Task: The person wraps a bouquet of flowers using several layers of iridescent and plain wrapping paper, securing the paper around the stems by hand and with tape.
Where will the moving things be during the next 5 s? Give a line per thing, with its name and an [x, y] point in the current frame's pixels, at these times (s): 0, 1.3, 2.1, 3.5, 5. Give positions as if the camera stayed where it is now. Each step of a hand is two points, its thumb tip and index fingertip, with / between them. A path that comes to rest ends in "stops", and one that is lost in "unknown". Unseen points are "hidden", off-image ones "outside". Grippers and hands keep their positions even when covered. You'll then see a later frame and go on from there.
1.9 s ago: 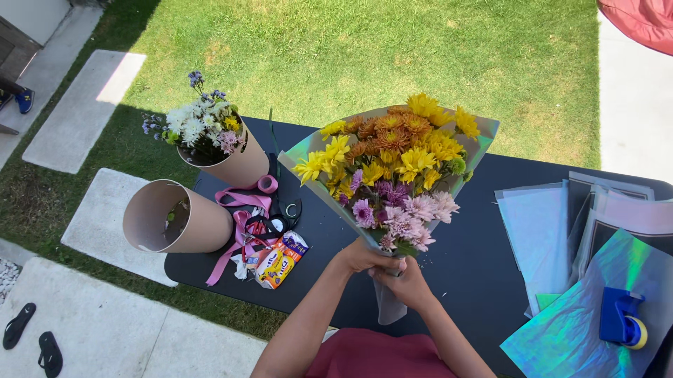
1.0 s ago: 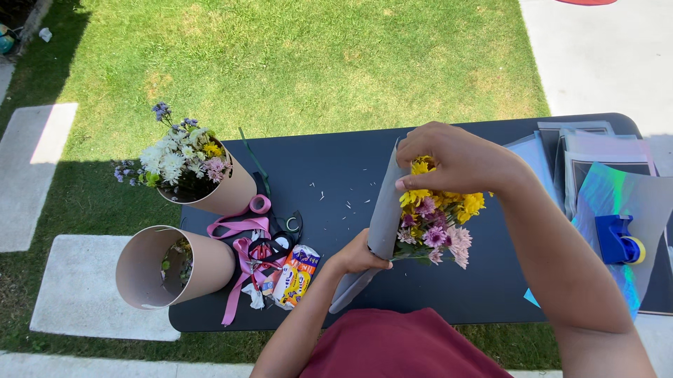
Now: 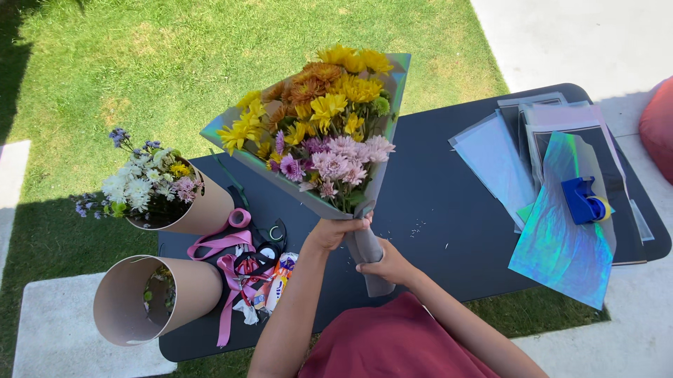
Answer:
flower bouquet in iridescent wrap: [328, 163] [221, 152] [244, 149] [299, 160] [492, 152]
left hand: [371, 227]/[366, 215] [301, 171]/[282, 156] [322, 181]/[312, 170] [367, 215]/[359, 207] [539, 209]/[537, 208]
right hand: [358, 267]/[360, 258] [374, 257]/[378, 246] [406, 273]/[411, 257] [349, 229]/[357, 225] [578, 184]/[568, 171]

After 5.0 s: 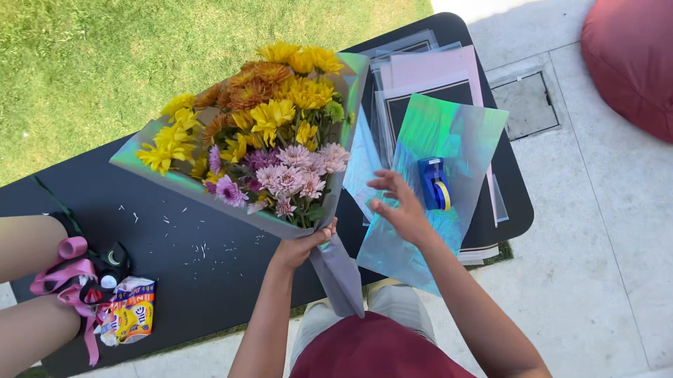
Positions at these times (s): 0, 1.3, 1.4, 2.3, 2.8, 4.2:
flower bouquet in iridescent wrap: [279, 168] [241, 174] [244, 178] [273, 181] [284, 180] [274, 161]
strip of clear tape: hidden [437, 165] [438, 157] [429, 142] [429, 141] [415, 141]
left hand: [334, 232]/[332, 231] [314, 214]/[310, 210] [316, 217]/[313, 212] [335, 220]/[333, 219] [343, 220]/[341, 215] [339, 199]/[337, 196]
right hand: [367, 204]/[376, 176] [437, 168]/[448, 156] [440, 155]/[453, 144] [429, 140]/[445, 93] [427, 137]/[444, 85] [415, 142]/[438, 88]

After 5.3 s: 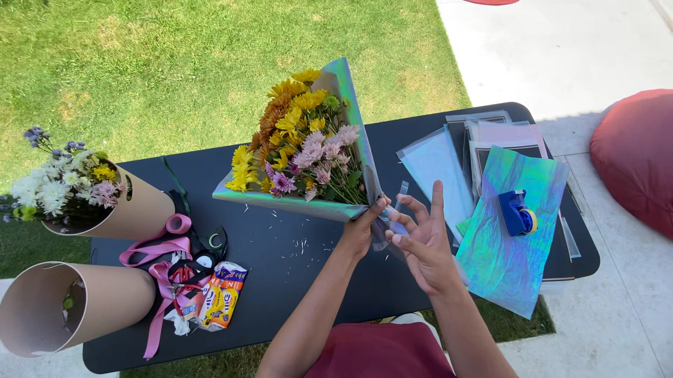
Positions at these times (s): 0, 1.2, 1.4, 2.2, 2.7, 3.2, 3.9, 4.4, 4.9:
flower bouquet in iridescent wrap: [321, 163] [314, 157] [315, 159] [317, 159] [325, 164] [324, 177] [328, 187] [333, 196] [332, 205]
strip of clear tape: [401, 200] [393, 204] [388, 204] [393, 204] [399, 207] [405, 205] [396, 217] hidden hidden
left hand: [379, 198]/[383, 201] [375, 202]/[374, 204] [376, 203]/[376, 204] [380, 205]/[377, 204] [381, 207]/[384, 211] [388, 234]/[382, 238] [379, 247]/[381, 244] [373, 260]/[383, 238] [373, 269]/[381, 246]
right hand: [391, 238]/[438, 181] [378, 249]/[444, 195] [375, 247]/[437, 195] [368, 232]/[439, 195] [376, 224]/[448, 195] [400, 223]/[452, 193] [396, 220]/[418, 196] [373, 230]/[380, 210] [375, 241]/[379, 227]

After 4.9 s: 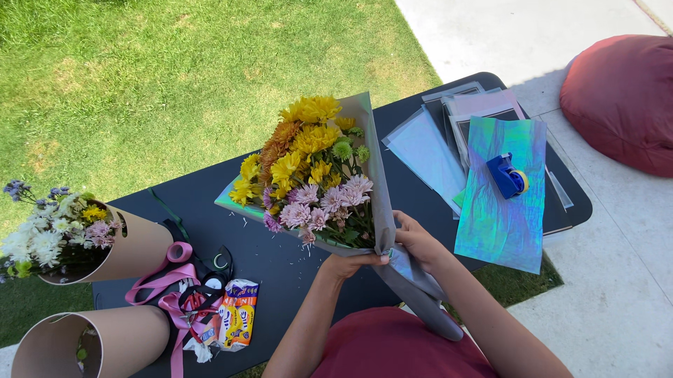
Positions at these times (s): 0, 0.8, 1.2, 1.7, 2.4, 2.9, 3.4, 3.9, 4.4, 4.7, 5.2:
flower bouquet in iridescent wrap: [331, 205] [335, 204] [337, 195] [341, 198] [389, 174] [394, 172] [384, 171] [356, 172] [352, 167] [354, 164] [343, 174]
left hand: [383, 259]/[387, 235] [385, 256]/[388, 246] [391, 251]/[388, 252] [401, 249]/[388, 256] [394, 239]/[394, 228] [394, 241]/[389, 229] [389, 244]/[380, 234] [378, 237]/[375, 237] [382, 225]/[363, 219] [377, 211]/[380, 206] [480, 285]/[507, 269]
right hand: [380, 231]/[380, 217] [390, 224]/[380, 224] [371, 271]/[380, 241] [381, 256]/[397, 258] [398, 247]/[409, 251] [410, 246]/[415, 248] [396, 246]/[409, 213] [379, 237]/[396, 211] [379, 226]/[395, 205] [378, 218]/[392, 197] [366, 222]/[377, 206]

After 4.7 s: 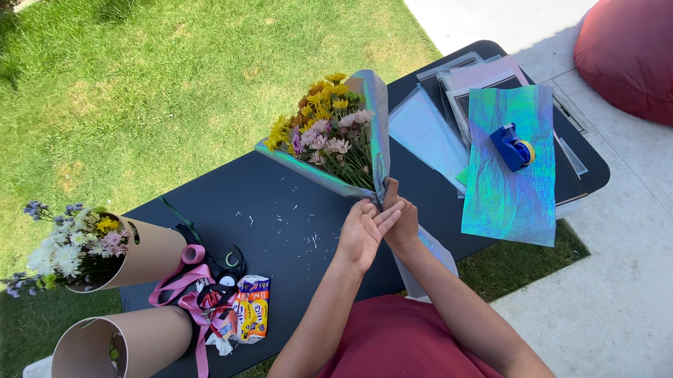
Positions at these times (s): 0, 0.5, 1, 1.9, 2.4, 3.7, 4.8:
flower bouquet in iridescent wrap: [347, 154] [339, 166] [316, 180] [319, 159] [288, 169] [254, 198] [322, 216]
left hand: [370, 199]/[375, 194] [472, 266]/[501, 246] [364, 223]/[355, 223] [358, 194]/[342, 190] [333, 196]/[313, 179] [302, 247]/[293, 214] [342, 287]/[325, 281]
right hand: [376, 206]/[389, 184] [367, 211]/[377, 194] [349, 236]/[351, 222] [348, 250]/[351, 247] [347, 266]/[349, 255] [276, 251]/[286, 247] [345, 279]/[356, 258]

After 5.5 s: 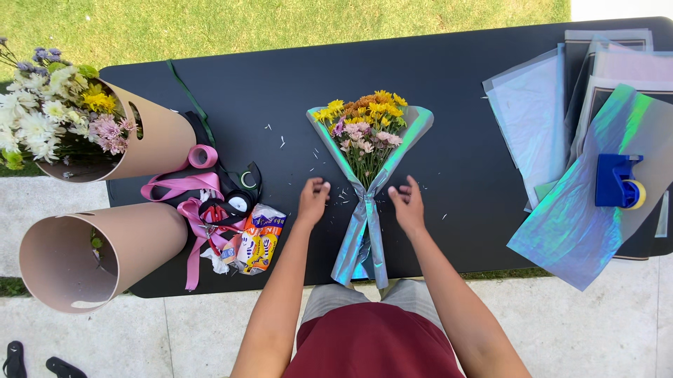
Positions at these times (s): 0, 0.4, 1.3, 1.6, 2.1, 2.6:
left hand: [327, 185]/[322, 181] [322, 134]/[318, 136] [355, 248]/[347, 231] [362, 253]/[344, 229] [360, 268]/[335, 245] [359, 260]/[342, 238]
right hand: [389, 188]/[407, 177] [402, 142]/[408, 141] [383, 252]/[395, 239] [374, 253]/[389, 241] [384, 263]/[401, 256] [374, 264]/[373, 256]

